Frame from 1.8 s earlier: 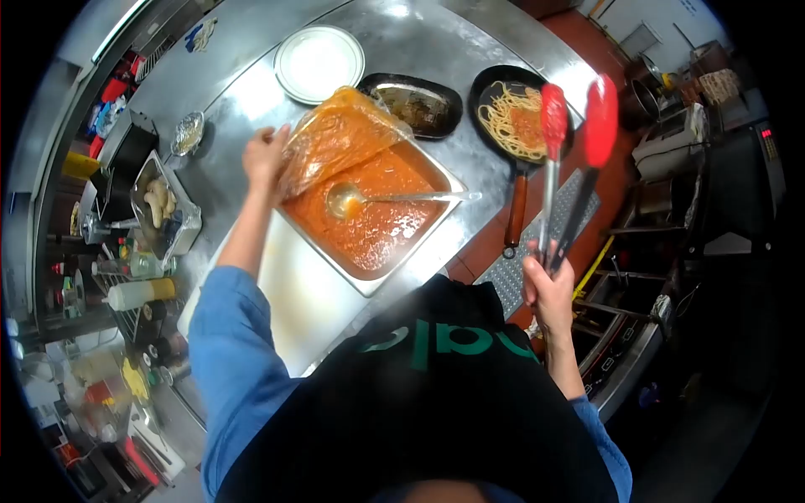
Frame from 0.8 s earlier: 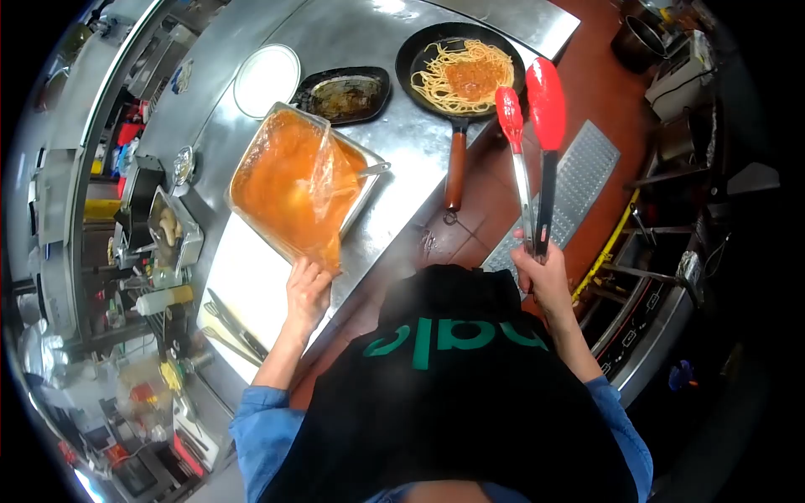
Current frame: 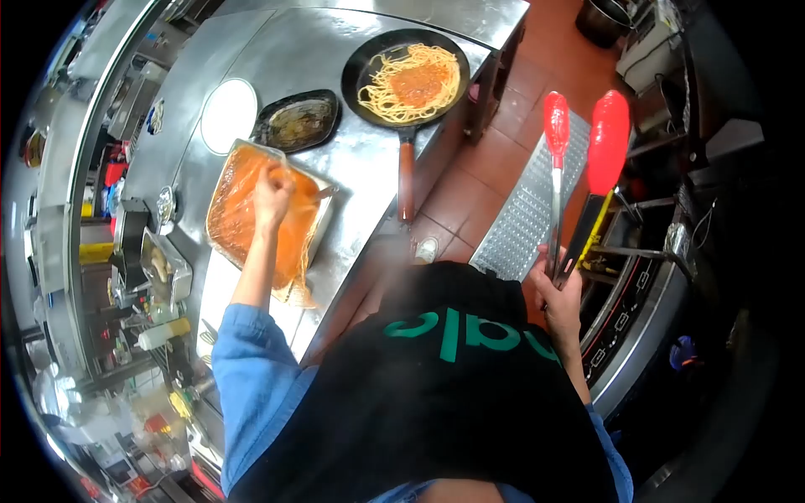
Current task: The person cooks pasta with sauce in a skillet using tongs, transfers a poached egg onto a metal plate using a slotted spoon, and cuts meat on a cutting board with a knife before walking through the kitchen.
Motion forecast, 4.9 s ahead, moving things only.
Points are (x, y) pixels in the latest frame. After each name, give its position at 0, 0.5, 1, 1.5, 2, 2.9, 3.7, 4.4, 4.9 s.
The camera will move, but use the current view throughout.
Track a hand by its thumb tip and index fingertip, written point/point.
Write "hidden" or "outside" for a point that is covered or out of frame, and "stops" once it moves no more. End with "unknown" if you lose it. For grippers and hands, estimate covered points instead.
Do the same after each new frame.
red-tipped metal tongs: (575, 195) (601, 233) (647, 308) (666, 458) (678, 407) (700, 379) (694, 386) (698, 374) (698, 371)
black skillet of spaghetti with wooden handle: (406, 82) (406, 79) (454, 130) (668, 320) (692, 358) stops
sauce-stained plastic wrap: (267, 220) (277, 205) (277, 205) hidden hidden hidden hidden hidden hidden
left hand: (289, 183)/(280, 167) (423, 165)/(406, 170) (405, 247)/(400, 239) (612, 357)/(612, 347) (670, 346)/(668, 342) (688, 333)/(683, 331) (681, 328)/(678, 323) (674, 342)/(669, 341) (671, 339)/(667, 337)
right hand: (533, 272)/(542, 250) (550, 298)/(562, 280) (584, 362)/(594, 355) (633, 472)/(631, 460) (666, 418)/(657, 425) (687, 394)/(683, 391) (682, 403)/(678, 404) (681, 392)/(680, 394) (675, 399)/(687, 393)

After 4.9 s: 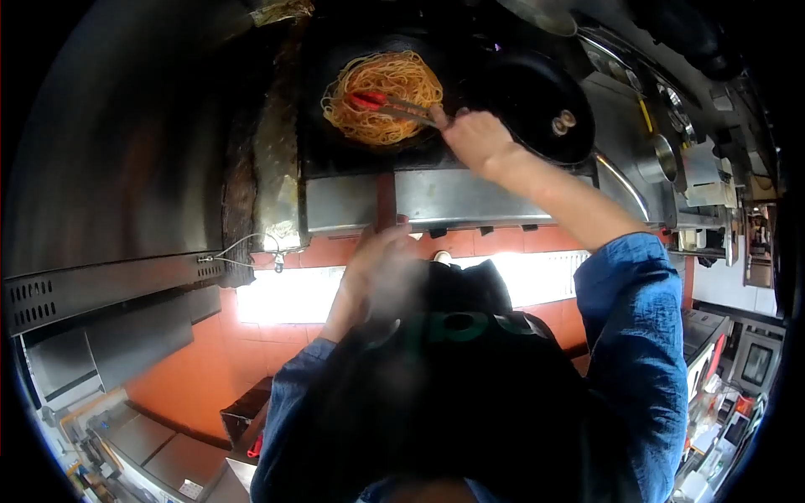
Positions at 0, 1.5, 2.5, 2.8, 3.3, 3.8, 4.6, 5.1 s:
red-tipped metal tongs: (400, 109) (403, 109) (392, 115) (412, 117) (387, 132) (381, 131) (396, 125) (451, 107)
left hand: (405, 227)/(404, 226) (373, 238)/(406, 246) (384, 240)/(407, 244) (387, 240)/(403, 239) (379, 239)/(402, 248) (378, 236)/(400, 245) (382, 237)/(400, 239) (395, 244)/(388, 264)
right hand: (468, 135)/(443, 106) (465, 142)/(436, 108) (441, 152)/(419, 118) (463, 154)/(442, 121) (453, 163)/(419, 128) (450, 160)/(418, 123) (444, 156)/(412, 122) (486, 124)/(480, 121)

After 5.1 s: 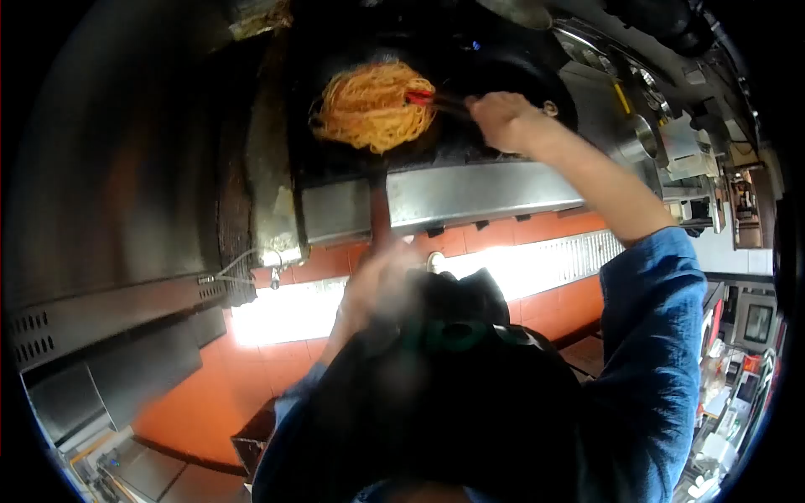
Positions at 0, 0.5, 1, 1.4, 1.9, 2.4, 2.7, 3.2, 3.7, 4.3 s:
red-tipped metal tongs: (447, 104) (413, 95) (417, 94) (416, 106) (413, 109) (427, 117) (417, 155) (546, 212) (617, 207) (612, 230)
black skillet of spaghetti with wooden handle: (375, 107) (372, 116) (372, 107) (374, 119) (370, 99) (369, 108) (370, 97) (360, 98) stops
left hand: (405, 242)/(400, 263) (406, 253)/(407, 255) (406, 240)/(405, 245) (411, 257)/(408, 272) (398, 223)/(398, 233) (422, 262)/(418, 255) (411, 233)/(411, 227) (546, 251)/(547, 241) (618, 222)/(606, 226) (616, 232)/(600, 229)
right hand: (483, 119)/(475, 116) (459, 112)/(453, 112) (458, 124)/(454, 118) (458, 131)/(453, 127) (458, 144)/(450, 116) (470, 173)/(476, 125) (448, 209)/(462, 167) (548, 291)/(570, 224) (633, 245)/(628, 231) (689, 169)/(695, 175)

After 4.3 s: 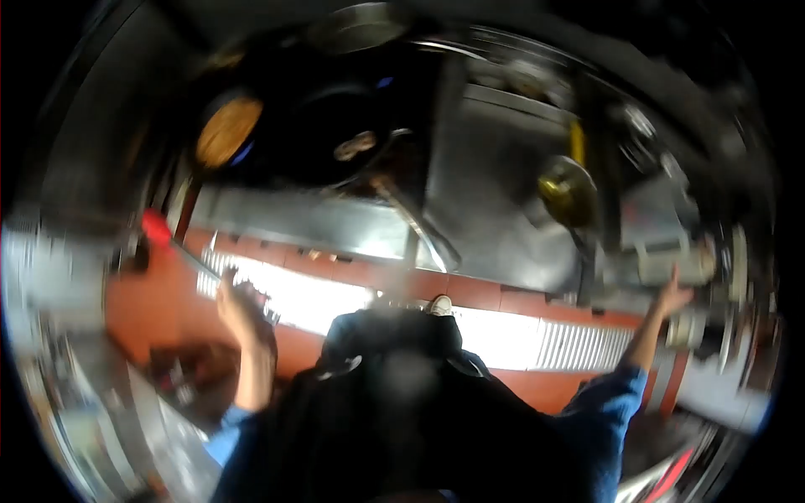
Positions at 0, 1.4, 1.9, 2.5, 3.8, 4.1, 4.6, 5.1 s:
red-tipped metal tongs: (195, 260) (124, 285) (144, 285) (147, 268) (146, 267) (180, 258) (159, 267) (256, 265)
translucent squeeze bottle: (675, 264) (168, 166) (193, 135) (215, 117) (180, 158) (659, 325) (689, 276) (674, 278)
left hand: (228, 273)/(237, 267) (137, 301)/(140, 300) (151, 310)/(151, 309) (153, 296)/(152, 296) (172, 291)/(172, 285) (210, 279)/(215, 277) (201, 283)/(201, 281) (318, 311)/(325, 283)
right hand: (675, 273)/(686, 285) (170, 162)/(171, 116) (193, 144)/(188, 127) (219, 123)/(217, 111) (150, 176)/(184, 100) (633, 320)/(671, 289) (682, 265)/(698, 274) (400, 331)/(391, 307)

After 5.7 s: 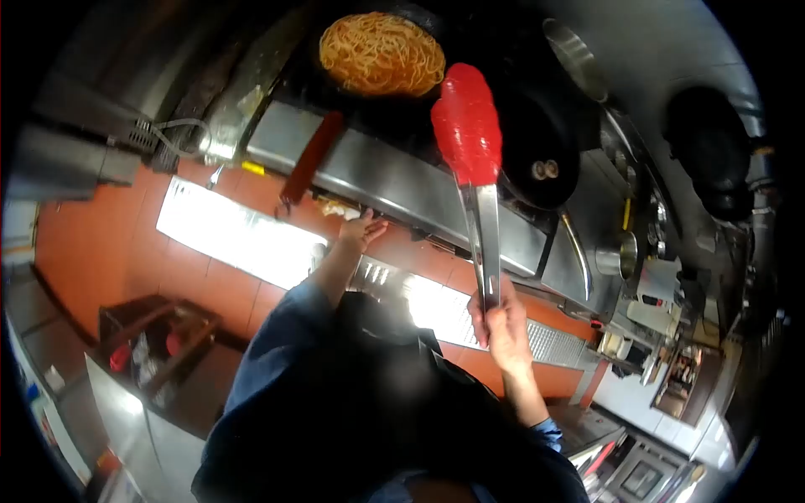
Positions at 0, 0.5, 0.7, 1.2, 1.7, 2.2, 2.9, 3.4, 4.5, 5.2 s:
red-tipped metal tongs: (478, 201) (425, 47) (378, 44) (408, 87) (408, 113) (435, 89) (423, 50) (416, 78) (428, 113) (398, 116)
black skillet of spaghetti with wooden handle: (381, 54) (379, 54) (380, 51) (365, 68) (373, 65) stops
left hand: (371, 211)/(372, 213) (294, 172)/(336, 188) (315, 164)/(329, 175) (308, 215)/(307, 220) (325, 198)/(315, 212) (329, 200)/(329, 207) (330, 199)/(330, 204) (330, 199)/(323, 209) (330, 201)/(329, 208) (331, 200)/(323, 211)
right hand: (487, 297)/(478, 284) (425, 70)/(444, 79) (396, 71)/(419, 73) (440, 116)/(459, 98) (447, 148)/(457, 113) (493, 97)/(465, 73) (484, 80)/(464, 46) (477, 135)/(452, 85) (496, 159)/(462, 111) (466, 165)/(426, 116)

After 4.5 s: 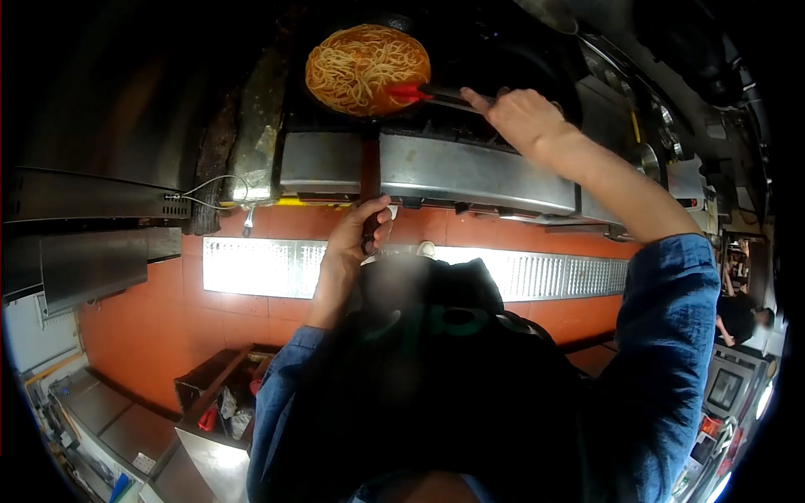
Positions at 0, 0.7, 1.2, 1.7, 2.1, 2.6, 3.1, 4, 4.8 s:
red-tipped metal tongs: (443, 97) (417, 108) (423, 109) (374, 82) (393, 71) (419, 75) (443, 150) (526, 478) hidden
left hand: (384, 200)/(384, 207) (385, 199)/(381, 212) (384, 197)/(379, 215) (382, 195)/(379, 211) (374, 189)/(376, 197) (381, 212)/(386, 211) (359, 183)/(379, 184) (553, 280)/(548, 289) (582, 226)/(582, 236)
right hand: (513, 118)/(470, 87) (490, 131)/(441, 100) (498, 132)/(450, 100) (434, 95)/(396, 72) (448, 97)/(418, 68) (458, 115)/(458, 71) (447, 184)/(456, 144) (532, 467)/(523, 467) (681, 228)/(679, 222)

